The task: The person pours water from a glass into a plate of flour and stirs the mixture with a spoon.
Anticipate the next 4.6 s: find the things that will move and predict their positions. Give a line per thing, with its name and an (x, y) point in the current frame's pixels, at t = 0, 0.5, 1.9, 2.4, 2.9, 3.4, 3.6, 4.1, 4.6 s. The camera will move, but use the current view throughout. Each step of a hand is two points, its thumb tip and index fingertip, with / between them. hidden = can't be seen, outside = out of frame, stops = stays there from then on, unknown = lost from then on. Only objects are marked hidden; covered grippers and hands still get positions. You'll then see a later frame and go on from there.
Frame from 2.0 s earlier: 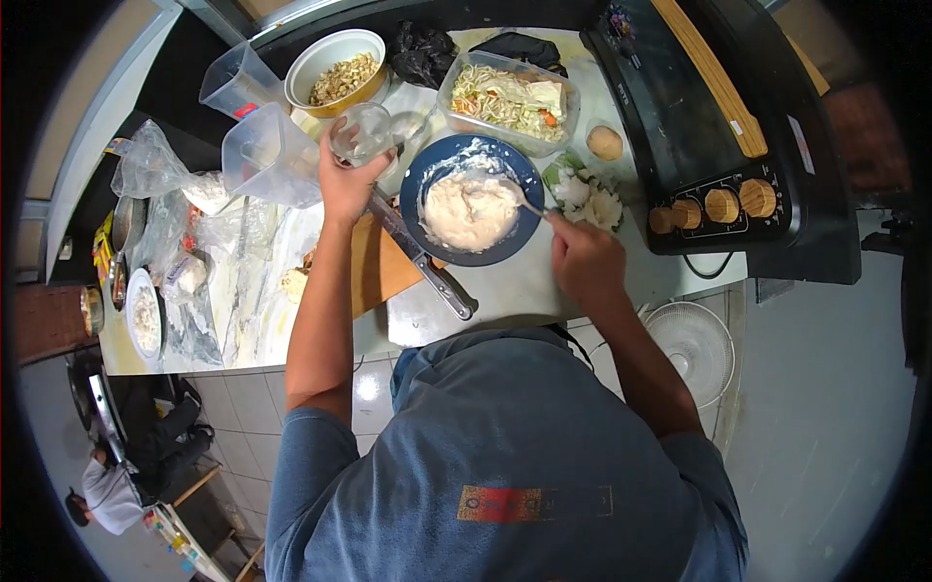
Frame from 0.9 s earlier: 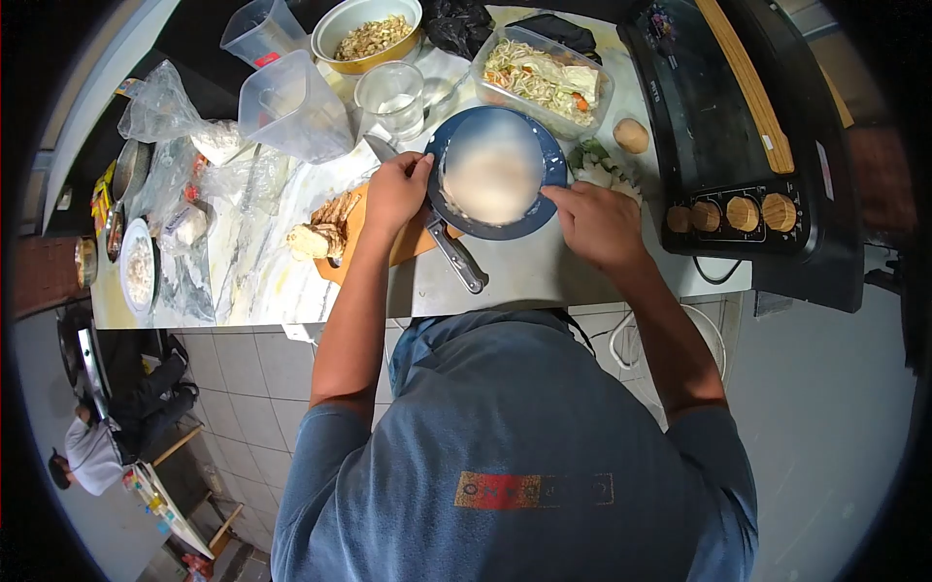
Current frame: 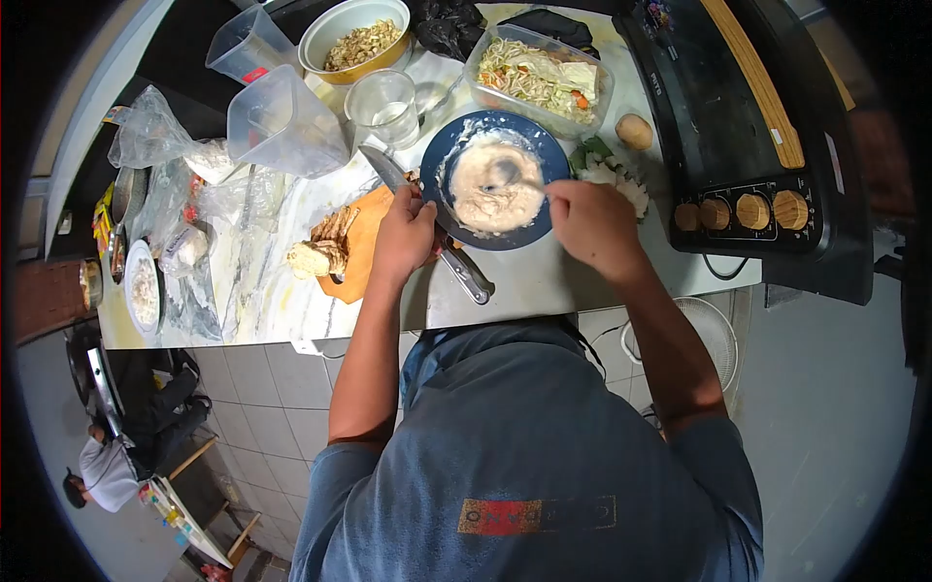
metal spoon: (527, 182) (543, 181) (547, 198) (528, 222) (536, 186) (547, 196) (521, 196) (538, 211) (522, 190)
left hand: (432, 200)/(429, 198) (402, 193)/(415, 207) (425, 194)/(426, 201) (426, 196)/(427, 201) (426, 197)/(427, 204) (425, 198)/(428, 203) (425, 197)/(427, 201) (423, 203)/(428, 206) (414, 203)/(419, 205)
right hand: (573, 197)/(569, 202) (573, 198)/(569, 203) (573, 199)/(571, 203) (570, 227)/(568, 234) (568, 209)/(567, 215) (575, 198)/(574, 208) (558, 203)/(556, 208) (565, 221)/(564, 224) (560, 202)/(560, 209)

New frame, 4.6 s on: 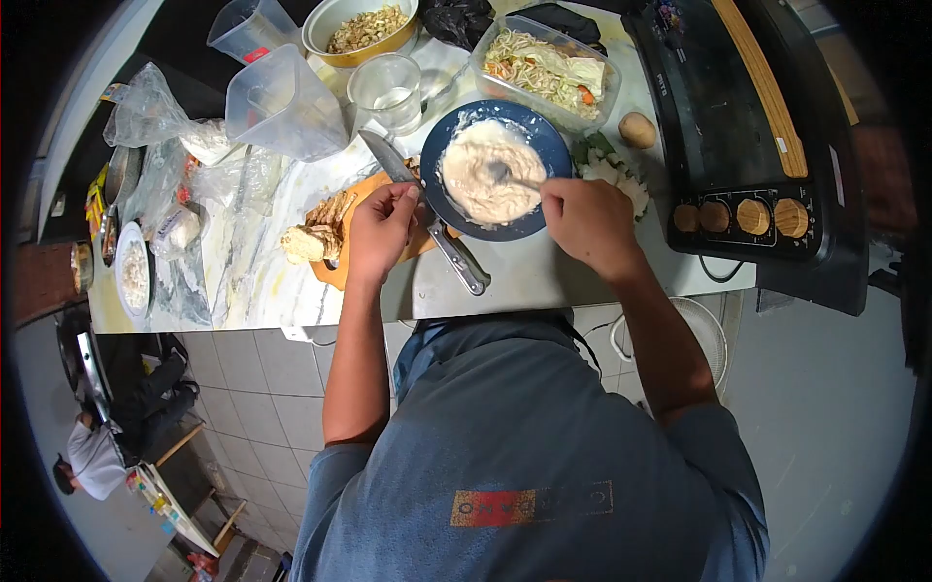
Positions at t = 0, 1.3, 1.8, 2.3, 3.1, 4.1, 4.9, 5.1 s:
metal spoon: (524, 182) (537, 159) (522, 136) (518, 124) (517, 184) (527, 174) (515, 149) (560, 177)
right hand: (562, 196)/(561, 202) (574, 168)/(569, 172) (565, 150)/(551, 143) (564, 140)/(548, 134) (553, 208)/(545, 199) (560, 196)/(559, 199) (548, 180)/(546, 181) (585, 191)/(584, 194)

